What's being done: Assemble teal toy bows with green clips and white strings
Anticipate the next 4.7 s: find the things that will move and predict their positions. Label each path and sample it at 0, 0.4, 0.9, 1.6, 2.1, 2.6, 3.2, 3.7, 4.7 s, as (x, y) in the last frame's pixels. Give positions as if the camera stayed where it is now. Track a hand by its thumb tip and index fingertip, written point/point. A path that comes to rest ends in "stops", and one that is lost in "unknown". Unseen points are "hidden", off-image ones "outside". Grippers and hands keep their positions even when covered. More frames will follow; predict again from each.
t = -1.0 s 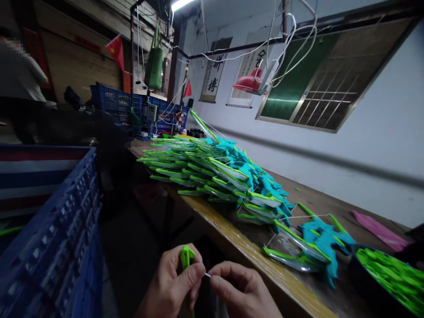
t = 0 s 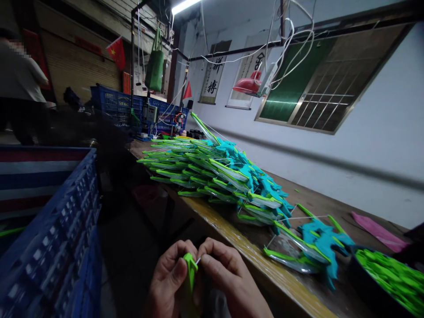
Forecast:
white string: (198, 261) (193, 269) (198, 260) (205, 249) (203, 253) (201, 256) (207, 269) (212, 282) (204, 273)
left hand: (181, 258)/(190, 268) (184, 257)/(188, 263) (191, 252)/(192, 250) (202, 251)/(199, 266) (203, 257)/(205, 269) (201, 252)/(200, 269) (198, 255)/(199, 265) (205, 256)/(202, 267) (204, 258)/(198, 270)
right hand: (198, 253)/(201, 268) (198, 258)/(196, 272) (202, 260)/(196, 263) (215, 228)/(216, 245) (203, 259)/(210, 266) (201, 255)/(207, 270) (207, 262)/(204, 276) (206, 254)/(212, 260) (212, 267)/(203, 273)

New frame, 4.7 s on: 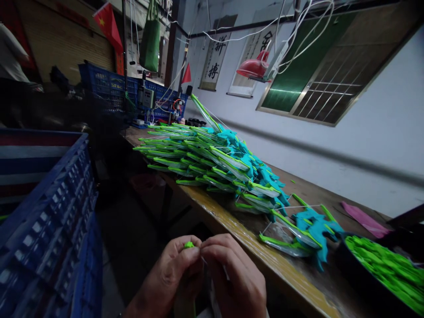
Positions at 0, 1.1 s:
white string: (203, 260) (204, 250)

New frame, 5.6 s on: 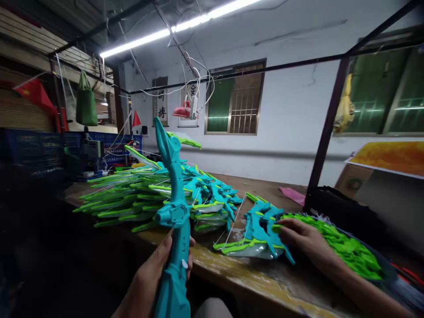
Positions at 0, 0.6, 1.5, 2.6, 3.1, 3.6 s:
teal toy bow with green limbs: (176, 216) (165, 252) (159, 268) hidden hidden (159, 273)
green plastic clip: (277, 228) (179, 277) (169, 262) hidden hidden hidden
left hand: (174, 232)/(192, 241) (175, 266)/(172, 249) (161, 267)/(167, 259) unknown
right hand: (274, 225)/(276, 227) (188, 272)/(192, 273) (166, 261)/(172, 238) (278, 224)/(280, 226) (300, 230)/(303, 227) (246, 230)/(241, 227)

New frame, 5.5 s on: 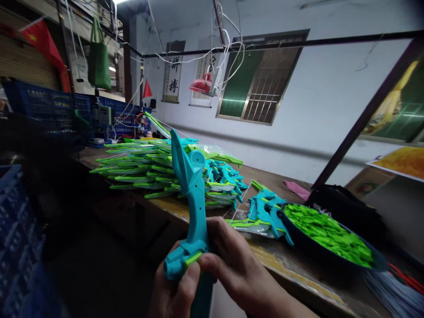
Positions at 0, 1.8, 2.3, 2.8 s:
teal toy bow with green limbs: (190, 256) hidden (211, 253) (210, 244)
right hand: (197, 253)/(198, 241) (221, 178)/(212, 188) (197, 177)/(192, 182) (192, 191)/(192, 197)

